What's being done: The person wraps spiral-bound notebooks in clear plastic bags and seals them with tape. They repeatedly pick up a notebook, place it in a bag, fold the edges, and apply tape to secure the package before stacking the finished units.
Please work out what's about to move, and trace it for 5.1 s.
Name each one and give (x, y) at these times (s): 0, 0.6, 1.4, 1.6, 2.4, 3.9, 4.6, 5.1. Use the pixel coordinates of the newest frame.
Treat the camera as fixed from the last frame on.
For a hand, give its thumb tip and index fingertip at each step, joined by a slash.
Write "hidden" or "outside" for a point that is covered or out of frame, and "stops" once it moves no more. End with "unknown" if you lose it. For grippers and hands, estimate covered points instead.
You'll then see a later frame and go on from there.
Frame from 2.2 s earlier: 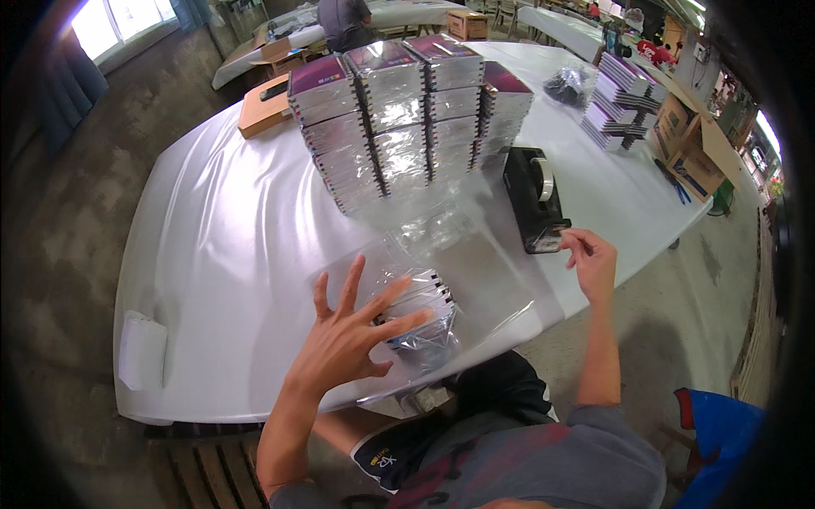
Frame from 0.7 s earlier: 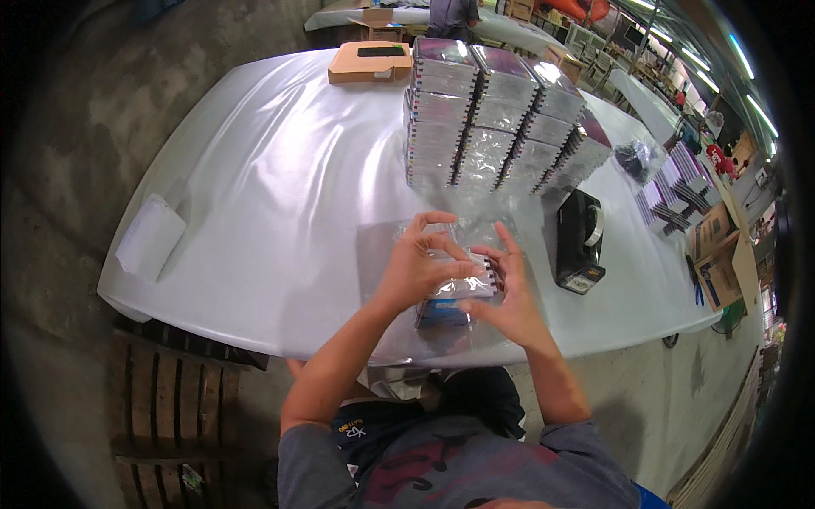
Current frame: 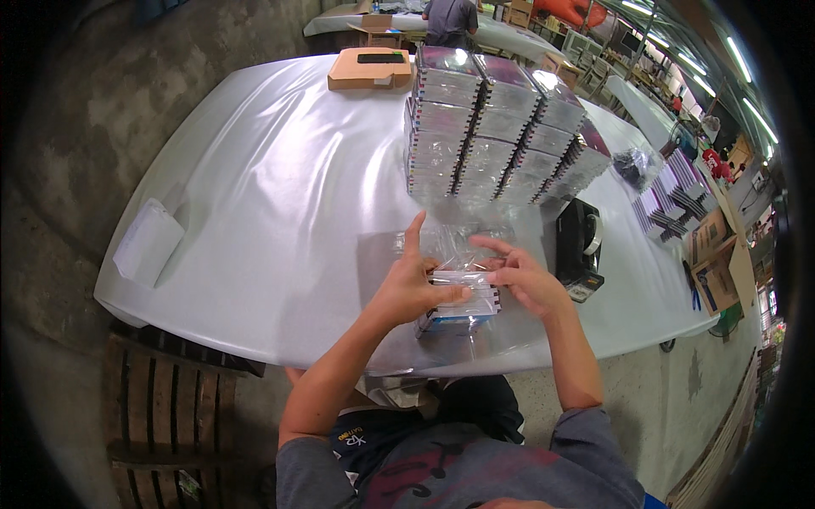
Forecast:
plastic-wrapped bundle of spiral notebooks: (458, 299) (458, 299) (457, 301) (459, 305) (451, 303) (440, 298) (455, 296) (441, 294)
left hand: (466, 294)/(417, 219) (459, 294)/(425, 233) (469, 219)/(463, 207) (459, 279)/(451, 267) (446, 321)/(457, 295) (445, 320)/(453, 295) (457, 325)/(455, 291) (440, 321)/(457, 293)
right hand: (487, 279)/(475, 240) (500, 219)/(491, 175) (468, 280)/(469, 274) (470, 281)/(472, 276) (508, 331)/(494, 319) (574, 301)/(574, 294) (476, 297)/(461, 312) (457, 300)/(446, 327)

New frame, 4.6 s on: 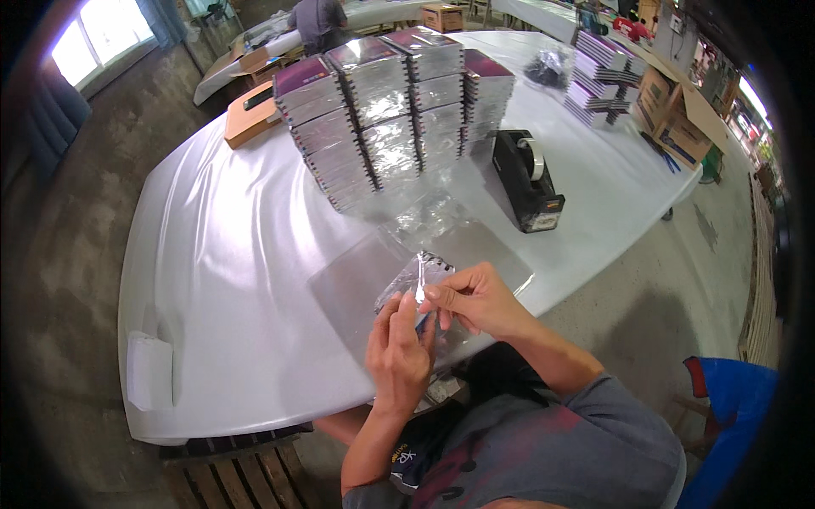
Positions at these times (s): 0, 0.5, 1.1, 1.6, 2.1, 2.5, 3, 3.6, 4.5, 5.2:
plastic-wrapped bundle of spiral notebooks: (415, 293) (420, 295) (417, 294) (537, 272) (532, 39) (471, 58) (477, 53) stops
black tape dispenser: (527, 181) (527, 181) (527, 181) (527, 181) (527, 181) (527, 181) (527, 181) (527, 181) (563, 155) (579, 149)
left hand: (430, 319)/(403, 295) (412, 323)/(410, 292) (425, 311)/(394, 268) (488, 345)/(463, 284) (431, 356)/(406, 302) (421, 360)/(406, 302) unknown
right hand: (426, 290)/(422, 309) (415, 298)/(421, 325) (420, 315)/(442, 326) (543, 274)/(518, 250) (551, 33)/(535, 35) (490, 34)/(483, 39) (469, 93)/(498, 57) (583, 113)/(612, 99) (602, 188)/(619, 169) (582, 238)/(604, 213)

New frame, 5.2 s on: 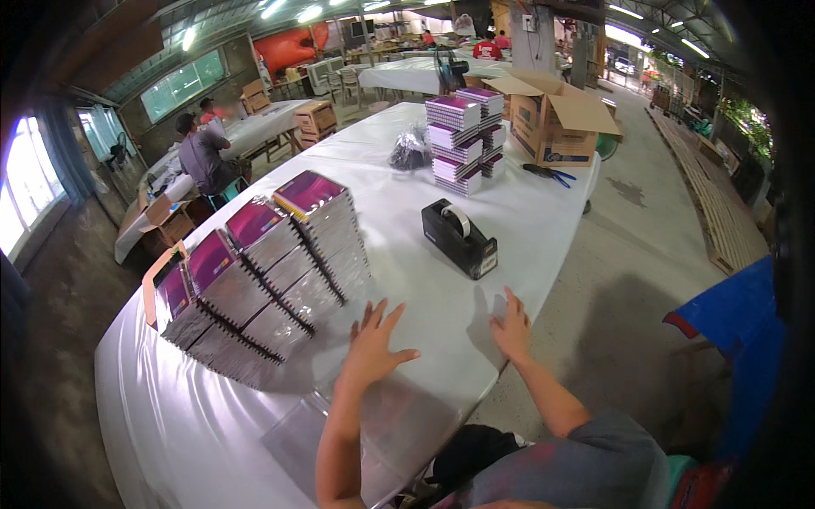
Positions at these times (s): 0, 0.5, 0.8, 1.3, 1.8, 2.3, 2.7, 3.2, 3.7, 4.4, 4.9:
bundle of blue and purple spiral notebooks: (453, 112) (453, 112) (453, 112) (453, 112) (453, 112) (453, 112) (453, 112) (453, 112) (450, 112) (450, 311) (444, 331)
pile of clear plastic sheets: (357, 439) (357, 439) (357, 439) (401, 392) (436, 350) (433, 341) (433, 332) (428, 339) stops
left hand: (418, 358)/(400, 307) (349, 410)/(318, 380) (354, 412)/(329, 386) (375, 366)/(352, 355) (398, 349)/(375, 344) (418, 313)/(399, 300) (431, 308)/(391, 276) (474, 346)/(429, 306) unknown
right hand: (496, 317)/(510, 284) (503, 306)/(512, 283) (508, 300)/(517, 279) (480, 297)/(482, 271) (491, 305)/(493, 261) (481, 284)/(483, 242) (472, 262)/(480, 230) (484, 140)/(475, 107) (470, 120)/(457, 103) (469, 304)/(412, 281) (462, 355)/(431, 309)

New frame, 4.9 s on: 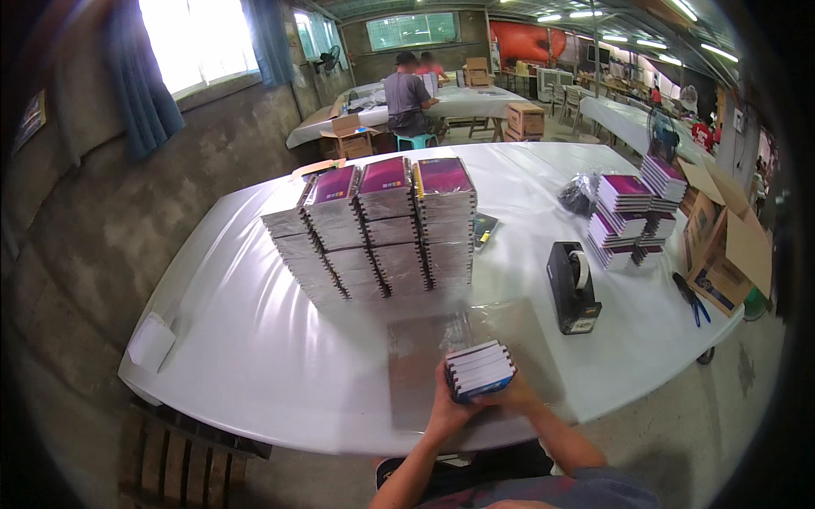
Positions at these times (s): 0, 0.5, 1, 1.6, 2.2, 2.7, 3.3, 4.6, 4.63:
bundle of blue and purple spiral notebooks: (480, 372) (475, 374) (480, 355) (476, 359) stops
left hand: (490, 397)/(455, 353) (480, 396)/(450, 363) (470, 390)/(426, 340) (443, 398)/(415, 373) (402, 373)/(390, 364) (416, 370)/(410, 366) (405, 401)/(408, 365) (460, 378)/(435, 329) (460, 379)/(435, 330)
right hand: (477, 403)/(489, 345) (462, 403)/(479, 359) (473, 363)/(473, 346) (470, 359)/(469, 359) (468, 360)/(471, 361) (466, 361)/(469, 363) (467, 359)/(469, 361) (455, 360)/(459, 355) (456, 361)/(459, 356)

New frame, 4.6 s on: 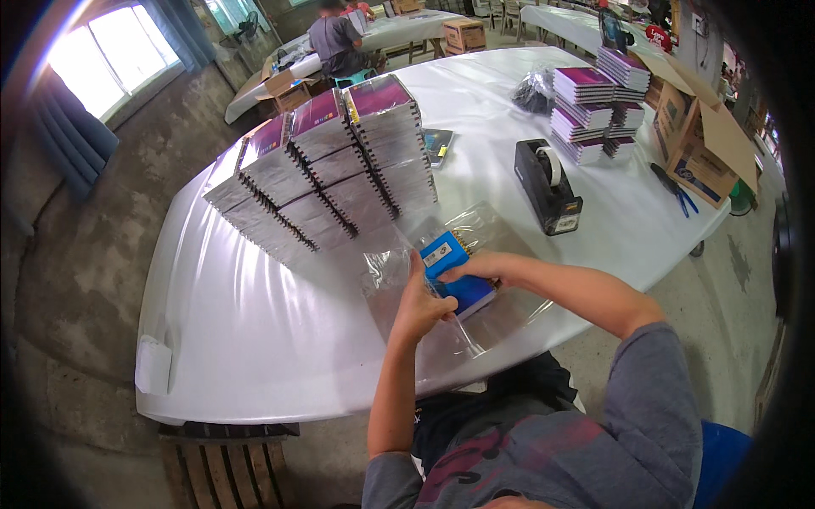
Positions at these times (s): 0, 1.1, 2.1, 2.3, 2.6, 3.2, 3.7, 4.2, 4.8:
bundle of blue and purple spiral notebooks: (456, 274) (447, 278) (451, 281) (446, 280) (443, 280) (441, 281) (453, 290) (453, 282) (458, 279)
left hand: (449, 301)/(410, 255) (408, 258)/(372, 240) (456, 300)/(440, 267) (450, 300)/(435, 266) (447, 301)/(431, 256) (447, 302)/(445, 267) (455, 304)/(447, 269) (467, 308)/(435, 268) (489, 306)/(452, 257)
right hand: (440, 282)/(444, 276) (451, 272)/(466, 238) (500, 300)/(507, 270) (490, 281)/(502, 244) (479, 261)/(481, 229) (461, 278)/(457, 235) (464, 279)/(422, 270) (467, 270)/(458, 264) (468, 271)/(452, 266)

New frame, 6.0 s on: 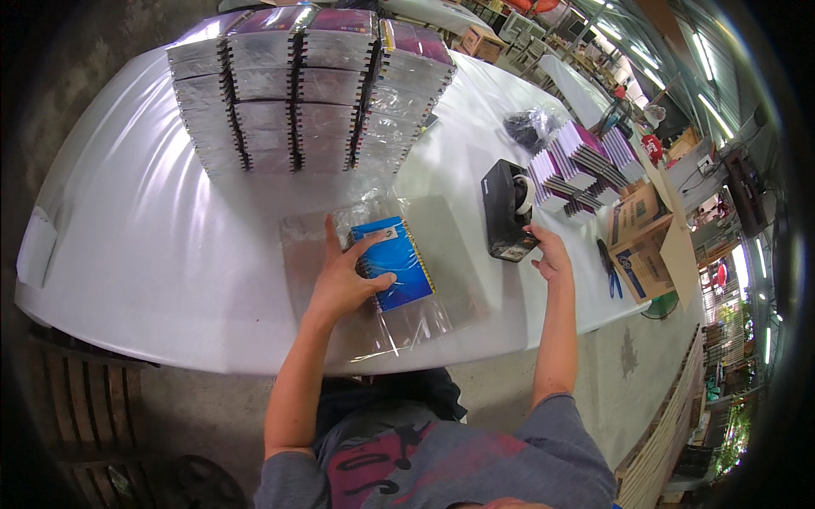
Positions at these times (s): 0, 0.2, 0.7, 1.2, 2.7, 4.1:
left hand: (389, 280)/(379, 235) (389, 280)/(380, 234) (390, 283)/(379, 235) (389, 281)/(378, 233) (389, 313)/(367, 272) (380, 253)/(388, 203)
right hand: (535, 222)/(525, 227) (538, 224)/(528, 225) (529, 249)/(527, 249) (416, 262)/(413, 202) (407, 313)/(425, 251) (412, 308)/(396, 274)

